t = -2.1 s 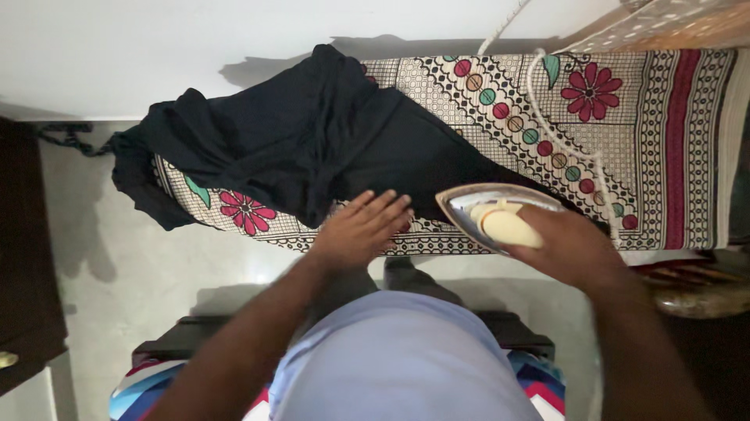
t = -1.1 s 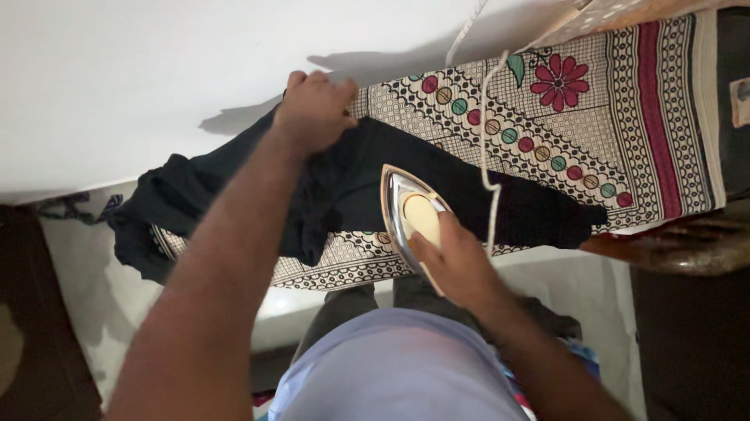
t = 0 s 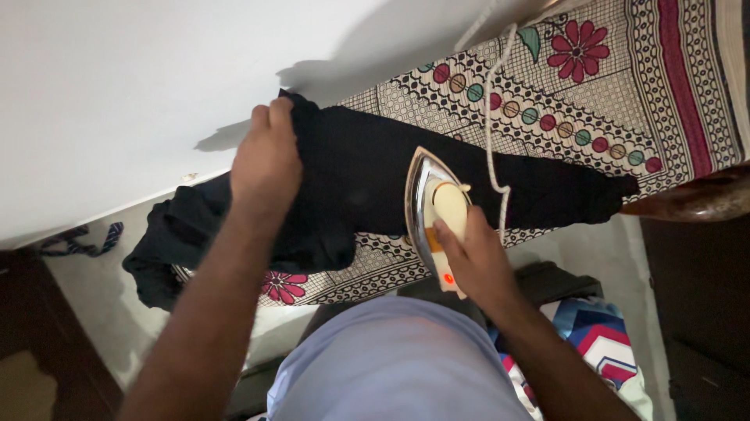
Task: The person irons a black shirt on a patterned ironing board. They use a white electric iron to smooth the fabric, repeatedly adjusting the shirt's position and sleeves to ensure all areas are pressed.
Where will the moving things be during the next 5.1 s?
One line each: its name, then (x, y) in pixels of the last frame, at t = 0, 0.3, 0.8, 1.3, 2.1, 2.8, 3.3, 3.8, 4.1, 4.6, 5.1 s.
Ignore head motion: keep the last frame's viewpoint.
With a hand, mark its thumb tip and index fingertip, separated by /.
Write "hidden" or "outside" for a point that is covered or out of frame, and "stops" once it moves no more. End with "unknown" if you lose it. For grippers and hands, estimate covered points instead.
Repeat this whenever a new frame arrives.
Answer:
white electric iron: (441, 218) (434, 194) (422, 169) (437, 219) (435, 219) (490, 210) (504, 220) (447, 215) (462, 224) (484, 217) (479, 214)
black shirt: (322, 193) (344, 198) (338, 191) (316, 198) (291, 198) (316, 188) (321, 175) (316, 163) (314, 173) (331, 191) (393, 192)
left hand: (297, 137)/(287, 109) (386, 124)/(385, 102) (359, 112)/(353, 107) (371, 253)/(366, 226) (358, 265)/(364, 236) (395, 251)/(381, 215) (408, 253)/(397, 211) (382, 238)/(352, 192) (367, 239)/(336, 201) (406, 179)/(409, 148) (453, 140)/(454, 129)
right hand: (439, 225)/(453, 226) (433, 200)/(454, 198) (419, 172)/(445, 166) (435, 232)/(456, 210) (437, 239)/(452, 212) (490, 224)/(503, 195) (502, 244)/(518, 217) (442, 242)/(450, 211) (451, 246)/(465, 217) (469, 230)/(489, 206) (473, 231)/(489, 220)

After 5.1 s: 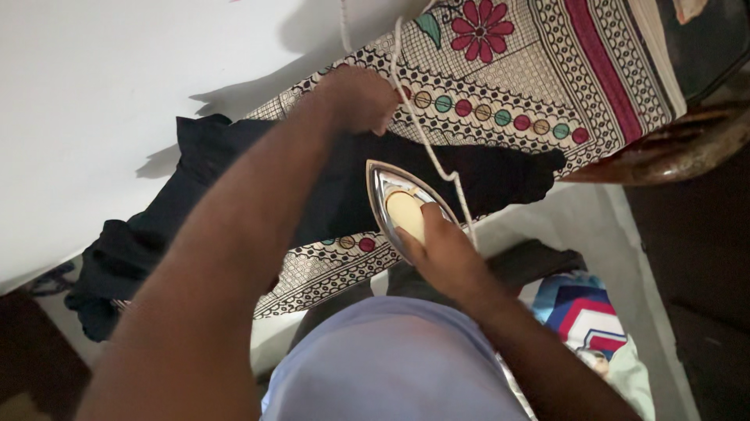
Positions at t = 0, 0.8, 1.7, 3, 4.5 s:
white electric iron: (407, 212) (365, 160) (342, 194) (529, 186) (538, 131)
black shirt: (322, 199) (274, 210) (252, 205) (212, 249) (186, 245)
left hand: (376, 135)/(377, 123) (294, 132)/(290, 108) (218, 128)/(205, 119) (97, 266)/(62, 259) (286, 249)/(277, 247)
right hand: (400, 231)/(420, 216) (355, 166)/(380, 144) (334, 198)/(356, 171) (528, 165)/(545, 165) (434, 188)/(428, 164)

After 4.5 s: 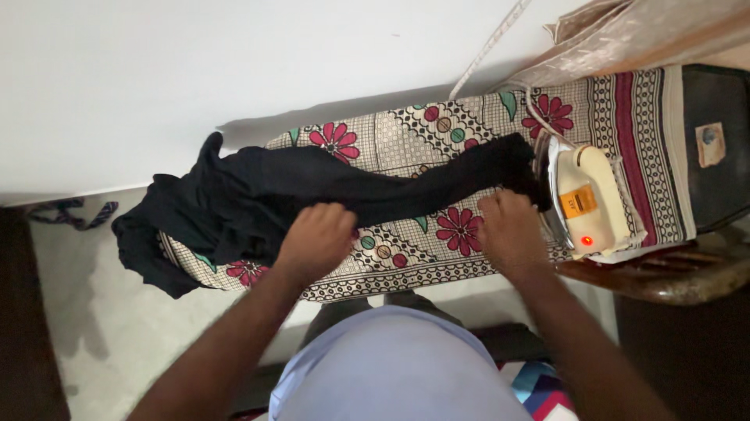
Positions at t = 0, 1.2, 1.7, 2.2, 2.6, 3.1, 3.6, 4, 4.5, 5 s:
black shirt: (270, 199) (299, 219) (318, 205) (309, 202) (305, 203) (301, 195) (307, 198) (304, 204) (318, 208) (326, 203)
left hand: (349, 232)/(342, 227) (331, 182)/(326, 168) (358, 159)/(349, 147) (354, 149)/(346, 141) (326, 149)/(316, 133) (337, 246)/(339, 234) (311, 253)/(311, 238) (367, 257)/(376, 229) (436, 269)/(440, 227) (485, 256)/(491, 238)
right hand: (486, 221)/(488, 200) (488, 231)/(488, 216) (453, 217)/(452, 199) (513, 169)/(516, 163) (438, 226)/(438, 212) (504, 235)/(507, 222) (521, 253)/(516, 240) (460, 267)/(468, 239) (485, 273)/(509, 247) (531, 239)/(542, 242)

